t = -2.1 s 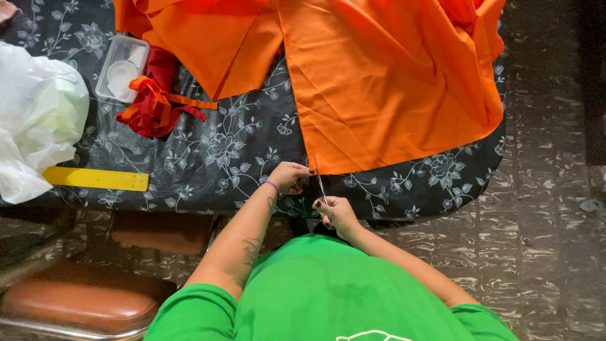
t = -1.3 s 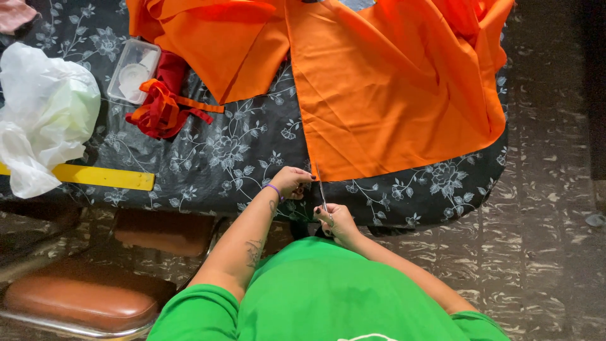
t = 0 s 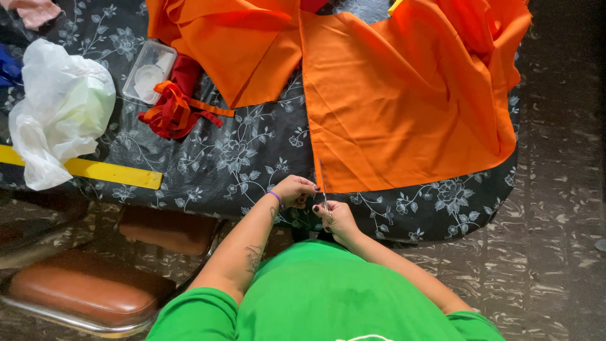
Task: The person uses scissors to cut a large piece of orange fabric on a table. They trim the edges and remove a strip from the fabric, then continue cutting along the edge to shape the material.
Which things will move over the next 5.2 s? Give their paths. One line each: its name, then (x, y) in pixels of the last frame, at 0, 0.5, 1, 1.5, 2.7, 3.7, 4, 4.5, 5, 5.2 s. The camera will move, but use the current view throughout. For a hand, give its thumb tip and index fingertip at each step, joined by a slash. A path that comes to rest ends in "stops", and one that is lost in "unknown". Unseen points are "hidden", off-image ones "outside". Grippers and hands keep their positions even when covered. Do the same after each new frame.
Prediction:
metal scissors: (326, 201) (325, 182) (322, 177) (322, 176) (321, 158) (320, 146) (320, 146) (320, 147) (321, 137) (321, 135)
large orange fabric piece: (411, 97) (413, 91) (413, 89) (414, 89) (415, 82) (417, 84) stops
right hand: (313, 203)/(318, 210) (318, 184)/(316, 196) (314, 178)/(315, 192) (310, 179)/(316, 194) (311, 163)/(315, 178) (312, 151)/(315, 166) (310, 149)/(314, 164) (307, 155)/(313, 165) (312, 140)/(315, 155) (314, 138)/(312, 153)

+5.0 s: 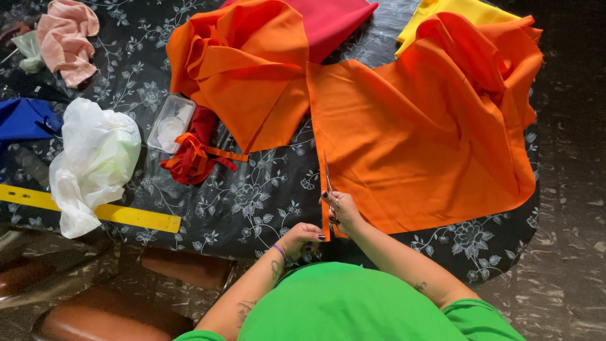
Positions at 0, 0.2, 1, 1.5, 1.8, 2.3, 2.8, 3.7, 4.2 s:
metal scissors: (329, 184) (329, 181) (330, 186) (329, 180) (327, 174) (326, 175) (325, 171) (321, 163) (321, 165)
left hand: (324, 237)/(323, 237) (325, 239)/(324, 239) (329, 241)/(329, 240) (329, 244)/(329, 242) (332, 251)/(331, 249) (332, 252)/(332, 249) (333, 255)/(332, 252) stops
right hand: (321, 188)/(324, 201) (322, 185)/(321, 198) (316, 194)/(326, 206) (322, 182)/(330, 197) (320, 177)/(321, 192) (316, 181)/(321, 191) (316, 177)/(322, 188) (315, 169)/(323, 181) (309, 174)/(320, 183)

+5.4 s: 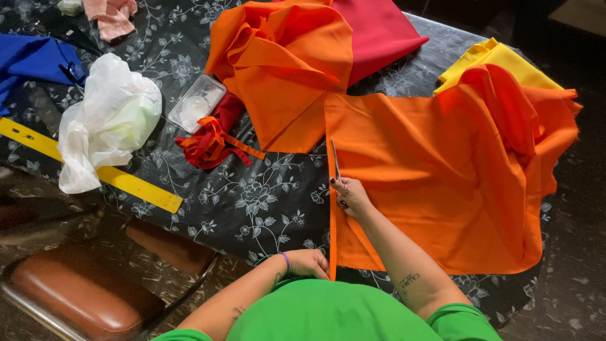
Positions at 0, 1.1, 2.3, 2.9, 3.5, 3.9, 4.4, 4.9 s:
metal scissors: (337, 171) (337, 159) (334, 148) (334, 148) (335, 142) (333, 137) (333, 138) (334, 129)
narrow orange fabric strip: (332, 216) (331, 199) stops
left hand: (328, 282)/(327, 284) (332, 273)/(346, 249) (337, 261)/(349, 250) (339, 260)/(350, 249) (338, 258)/(350, 250) stops
right hand: (330, 177)/(339, 188) (334, 163)/(338, 179) (328, 157)/(325, 165) (327, 158)/(330, 167) (329, 149)/(329, 159) (328, 145)/(328, 155) (325, 147)/(329, 155) (328, 135)/(328, 147)

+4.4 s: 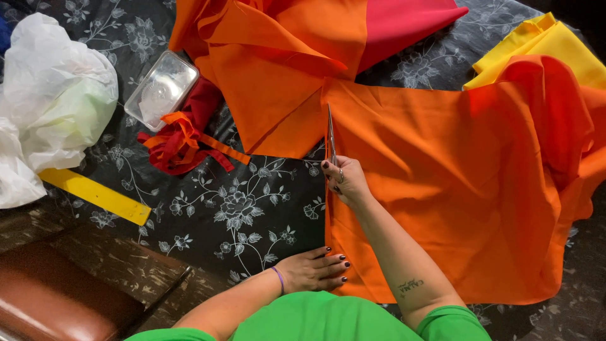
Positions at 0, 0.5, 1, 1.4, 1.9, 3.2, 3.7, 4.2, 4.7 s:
metal scissors: (333, 149) (334, 139) (334, 136) (333, 135) (335, 121) (393, 242) (369, 261) (466, 259) (447, 230)
large orange fabric piece: (458, 187) (458, 187) (458, 187) (458, 187) (458, 187) (458, 187) (429, 207) (336, 196) (334, 176)
narrow orange fabric strip: (328, 203) (328, 203) (328, 203) (328, 203) (328, 203) (309, 205) (261, 200) hidden hidden
left hand: (329, 285)/(344, 280) (329, 282)/(344, 280) (327, 282)/(343, 280) (328, 283)/(343, 280) (328, 284)/(343, 280) (274, 230)/(285, 228) (324, 267)/(338, 254) (271, 219)/(256, 182) (361, 251)/(382, 218)
right hand: (322, 160)/(327, 169) (327, 148)/(327, 159) (326, 145)/(327, 156) (322, 144)/(328, 154) (329, 130)/(327, 142) (386, 269)/(402, 262) (336, 284)/(359, 273) (429, 259)/(442, 265) (417, 224)/(425, 234)

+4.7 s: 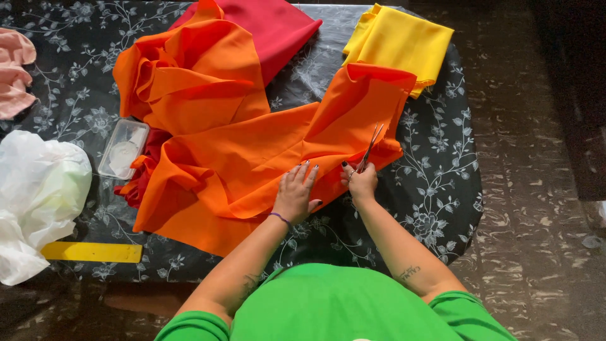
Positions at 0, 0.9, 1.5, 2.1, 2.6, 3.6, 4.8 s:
metal scissors: (366, 156) (367, 169) (375, 167) (372, 160) (365, 164) (314, 164) (374, 163)
large orange fabric piece: (279, 161) (277, 166) (265, 181) (264, 176) (261, 185) (251, 192) (259, 163)
left hand: (317, 203)/(317, 167) (275, 201)/(283, 203) (186, 224)/(161, 208) (254, 183)/(261, 165) (288, 231)/(298, 236) (298, 242)/(298, 214) (246, 209)/(248, 213)
right hand: (344, 162)/(355, 168) (348, 171)/(355, 178) (350, 177)/(362, 176) (353, 172)/(364, 168) (360, 148)/(348, 156) (314, 190)/(320, 179) (362, 186)/(368, 180)

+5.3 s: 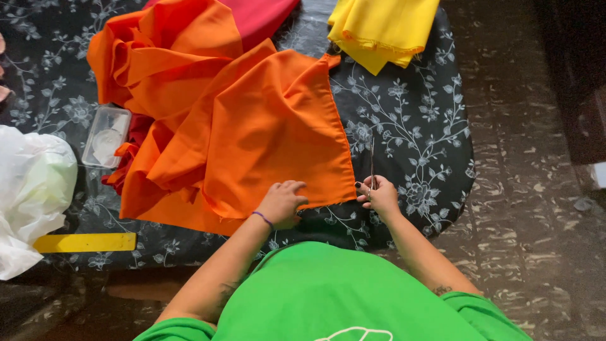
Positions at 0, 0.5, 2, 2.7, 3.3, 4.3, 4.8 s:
metal scissors: (372, 171) (367, 232) (361, 225) (360, 221) (361, 225) (360, 209) (360, 208)
left hand: (298, 221)/(307, 204) (329, 231)/(343, 199) (337, 235)/(348, 199) stops
right hand: (355, 184)/(364, 184) (360, 249)/(360, 247) (351, 227)/(353, 229) (350, 228)/(352, 232) (349, 233)/(353, 235) (350, 214)/(353, 222) (349, 214)/(352, 221)

